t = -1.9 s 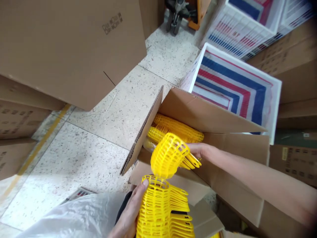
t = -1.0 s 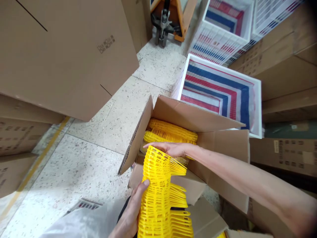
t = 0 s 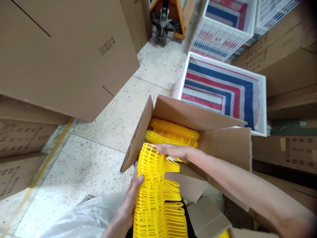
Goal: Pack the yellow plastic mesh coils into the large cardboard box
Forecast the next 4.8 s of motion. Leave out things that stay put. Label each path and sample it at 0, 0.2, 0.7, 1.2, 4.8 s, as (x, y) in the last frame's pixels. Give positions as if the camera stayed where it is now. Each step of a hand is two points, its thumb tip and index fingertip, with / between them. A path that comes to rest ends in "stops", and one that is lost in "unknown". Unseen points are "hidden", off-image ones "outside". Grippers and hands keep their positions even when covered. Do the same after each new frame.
long stack of yellow mesh scoops: (151, 202) (150, 203) (152, 196) (160, 212) (188, 175)
short stack of yellow mesh scoops: (153, 159) (152, 160) (154, 169) (162, 170) hidden
left hand: (145, 175)/(151, 171) (143, 177)/(150, 173) (143, 182)/(155, 186) (150, 173)/(158, 177) (149, 128)/(153, 129)
right hand: (153, 154)/(144, 155) (160, 180)/(142, 152) (164, 190)/(149, 172) (171, 189)/(157, 175) (228, 193)/(208, 188)

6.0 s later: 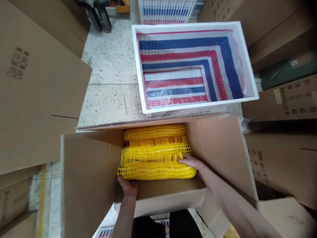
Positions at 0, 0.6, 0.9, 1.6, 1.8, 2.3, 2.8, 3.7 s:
long stack of yellow mesh scoops: (156, 171) (156, 166) (157, 167) (157, 166) (156, 165) (156, 166) (155, 166) (154, 161)
left hand: (123, 174)/(127, 166) (136, 170)/(130, 163) (143, 167)/(134, 155) (143, 167)/(134, 155) (150, 165)/(144, 151) (158, 160)/(158, 149) (162, 158)/(161, 147) (148, 140)/(141, 129)

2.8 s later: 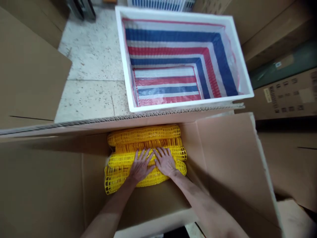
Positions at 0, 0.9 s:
long stack of yellow mesh scoops: (146, 177) (144, 170)
left hand: (154, 165)/(153, 151) (137, 144)/(129, 131)
right hand: (156, 159)/(154, 149) (140, 139)/(142, 126)

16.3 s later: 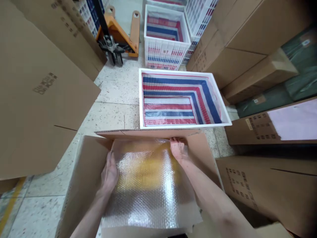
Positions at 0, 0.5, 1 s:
bubble wrap sheet: (149, 184) (149, 181) (147, 172)
left hand: (116, 167)/(113, 151) (123, 164)/(117, 153) (126, 162)/(123, 151)
right hand: (174, 144)/(171, 141) (165, 169)/(166, 157) (165, 163)/(167, 153)

